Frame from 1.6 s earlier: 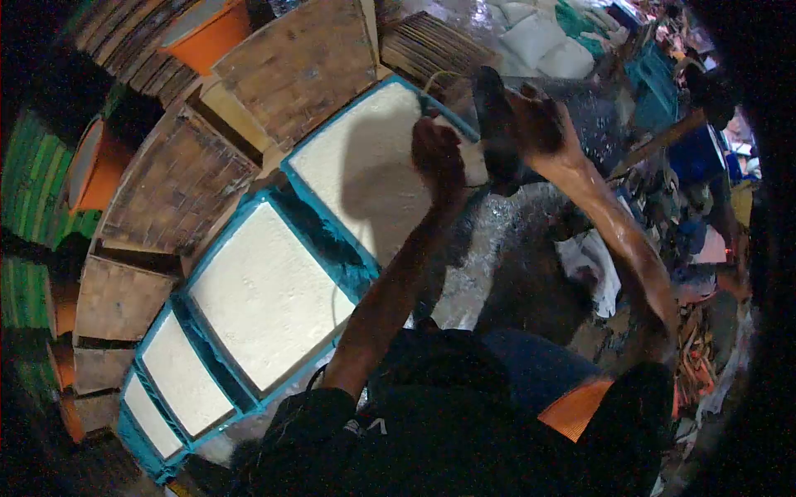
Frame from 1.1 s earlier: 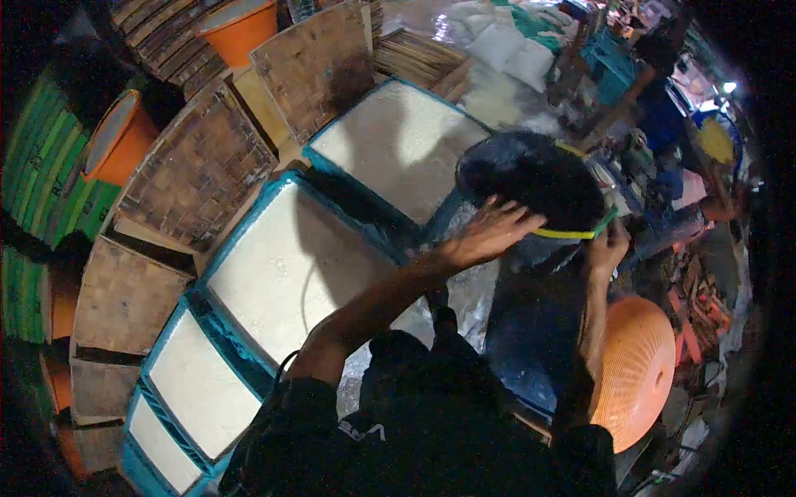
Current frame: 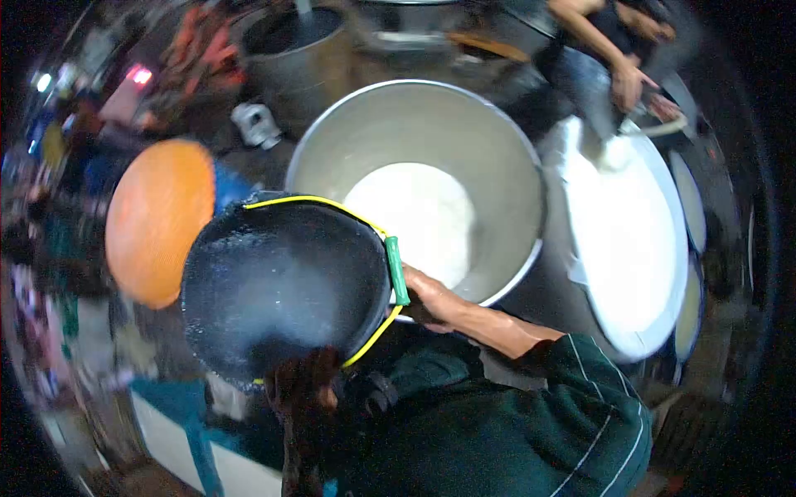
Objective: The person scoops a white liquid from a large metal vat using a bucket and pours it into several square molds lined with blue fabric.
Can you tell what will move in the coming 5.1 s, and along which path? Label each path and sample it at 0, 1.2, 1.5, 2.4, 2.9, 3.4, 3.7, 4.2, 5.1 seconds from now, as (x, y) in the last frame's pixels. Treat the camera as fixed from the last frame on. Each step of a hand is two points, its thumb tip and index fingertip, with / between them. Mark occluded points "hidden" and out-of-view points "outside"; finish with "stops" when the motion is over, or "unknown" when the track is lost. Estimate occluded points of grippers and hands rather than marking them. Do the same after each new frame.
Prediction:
black bucket with yellow handle: (286, 292) (446, 192) (415, 229) (413, 257) (414, 235) (279, 345) (231, 431) (230, 496) outside
left hand: (324, 363)/(323, 345) (423, 244)/(423, 243) (398, 283)/(389, 283) (420, 241)/(413, 239) (457, 140)/(429, 124) unknown
right hand: (387, 267)/(363, 263) (442, 222)/(430, 201) (410, 256)/(396, 240) (479, 263)/(475, 254) (472, 213)/(462, 196) (449, 250)/(427, 219) (300, 339)/(278, 307) (189, 401)/(177, 394) (158, 452)/(148, 449)

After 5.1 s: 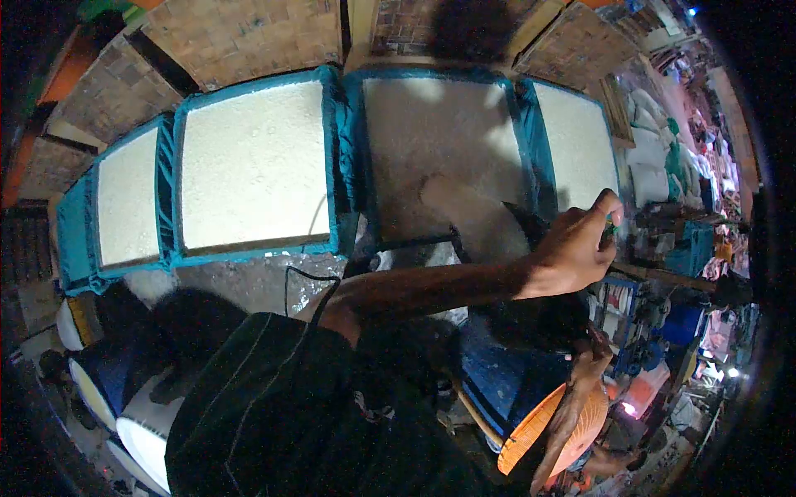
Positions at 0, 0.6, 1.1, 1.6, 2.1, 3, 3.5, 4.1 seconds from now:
black bucket with yellow handle: (529, 273) (538, 263) (535, 256) (569, 252) (580, 227) (635, 212) (630, 239) (600, 302)
left hand: (605, 243)/(612, 215) (614, 232)/(617, 204) (602, 215)/(603, 188) (625, 203)/(625, 183) (625, 147)/(624, 130) (601, 91)/(598, 91) (572, 114)/(571, 113) (561, 358)/(608, 353)
right hand: (586, 338)/(597, 328) (610, 325)/(614, 312) (615, 322)/(619, 311) (637, 307)/(642, 294) (656, 252)/(661, 239) (666, 193)/(668, 189) (652, 186)/(656, 188) (616, 382)/(624, 374)

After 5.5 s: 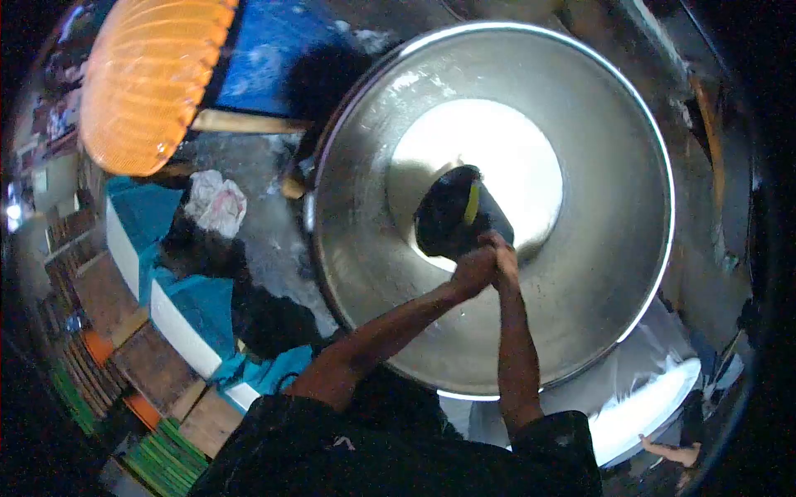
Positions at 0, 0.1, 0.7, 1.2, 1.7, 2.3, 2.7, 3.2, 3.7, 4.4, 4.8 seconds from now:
black bucket with yellow handle: (463, 214) (458, 209) (445, 190) (437, 203) (312, 190) (474, 199) (469, 203) (444, 219) (482, 252) (369, 373) (262, 401)
left hand: (492, 259)/(493, 257) (455, 240)/(456, 237) (402, 231)/(396, 218) (420, 246)/(418, 234) (272, 208)/(269, 202) (417, 206)/(415, 207) (413, 218)/(406, 214) (453, 235)/(449, 220) (527, 304)/(517, 281) unknown
right hand: (494, 228)/(485, 232) (463, 222)/(465, 222) (413, 166)/(441, 151) (459, 158)/(462, 157) (322, 219)/(345, 200) (454, 224)/(478, 206) (436, 223)/(463, 207) (482, 258)/(479, 252) (539, 286)/(532, 277) (620, 320)/(632, 275) (312, 354)/(292, 334)

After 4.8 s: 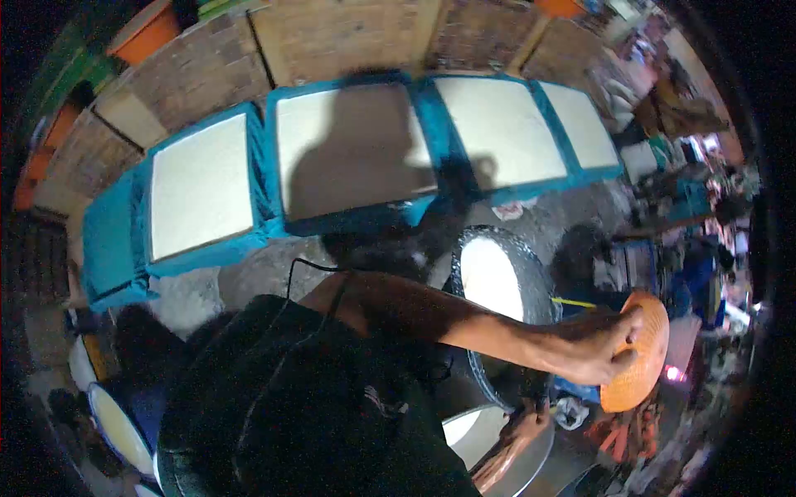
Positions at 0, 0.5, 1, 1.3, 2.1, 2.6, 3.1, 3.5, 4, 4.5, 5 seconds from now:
black bucket with yellow handle: (500, 317) (441, 211) (455, 181) (472, 181) (490, 147) (477, 97) (473, 71) (465, 78) (505, 155) (577, 435) (479, 443)
left hand: (628, 353)/(630, 330) (500, 153)/(492, 120) (481, 96)/(463, 69) (484, 88)/(463, 64) (459, 51)/(442, 35) (394, 27)/(390, 21) (342, 34)/(342, 31) (329, 68)/(330, 62) (456, 55)/(459, 64) (631, 441)/(629, 425) (499, 430)/(500, 429)
right hand: (532, 399)/(542, 392) (537, 277)/(549, 270) (569, 214)/(565, 203) (588, 211)/(586, 198) (604, 146)/(597, 131) (539, 68)/(532, 58) (477, 31)/(487, 30) (432, 52)/(431, 40) (553, 204)/(568, 185) (511, 455)/(510, 451) (442, 456)/(445, 464)

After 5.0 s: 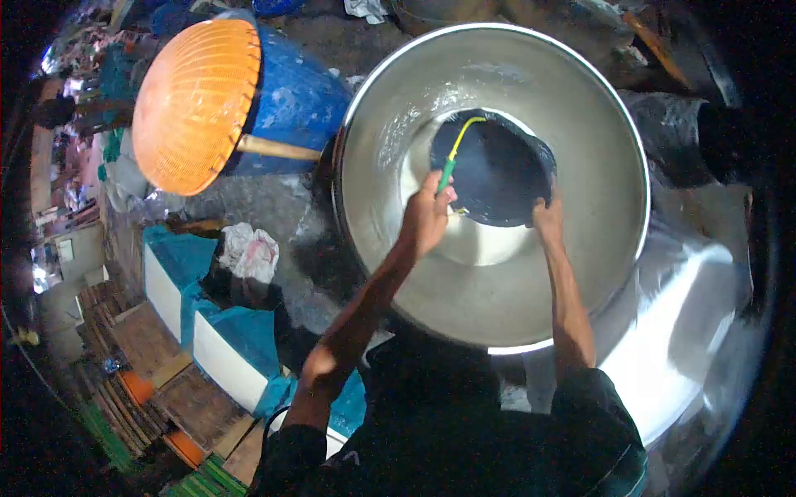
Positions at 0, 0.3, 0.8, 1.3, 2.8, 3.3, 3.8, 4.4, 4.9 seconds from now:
black bucket with yellow handle: (493, 168) (519, 163) (494, 171) (468, 221) (581, 489) outside outside outside outside
left hand: (448, 186)/(448, 175) (474, 193)/(470, 194) (456, 216)/(451, 214) (444, 242)/(437, 235) unknown
right hand: (537, 197)/(549, 174) (521, 182)/(527, 154) (488, 202)/(488, 175) (496, 235)/(501, 231) (653, 440)/(663, 424) outside outside outside outside

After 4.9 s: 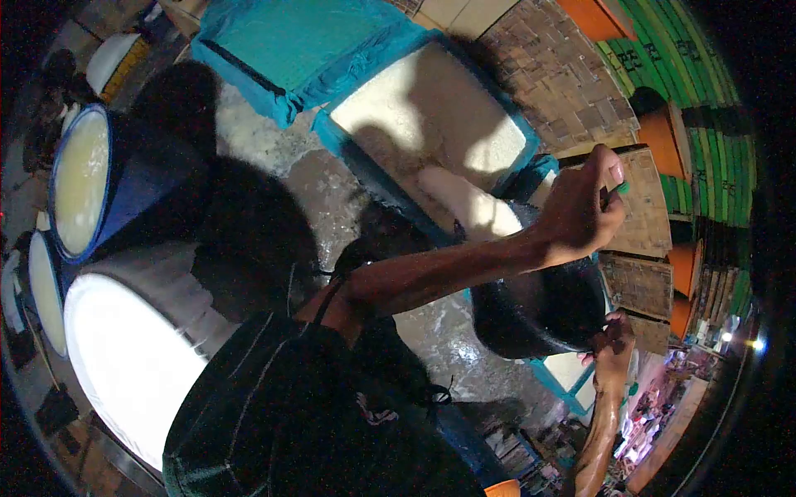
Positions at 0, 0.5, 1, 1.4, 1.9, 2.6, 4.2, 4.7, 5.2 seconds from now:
black bucket with yellow handle: (537, 283) (571, 265) (597, 242) (609, 224) (606, 206) (585, 225) (450, 406) (454, 385) (463, 368)
left hand: (613, 199)/(613, 168) (617, 165)/(619, 153) (612, 126)/(609, 120) (593, 117)/(588, 110) (528, 86)/(529, 84) (590, 268)/(601, 252) (461, 308)/(457, 302) (480, 322)/(470, 314) (492, 333)/(491, 330)
right hand: (598, 331)/(606, 315) (628, 289)/(629, 270) (646, 235)/(650, 222) (635, 199)/(639, 201) (608, 149)/(618, 143) (633, 257)/(643, 248) (447, 416)/(455, 418) (453, 372)/(460, 375) (457, 388)/(458, 385)

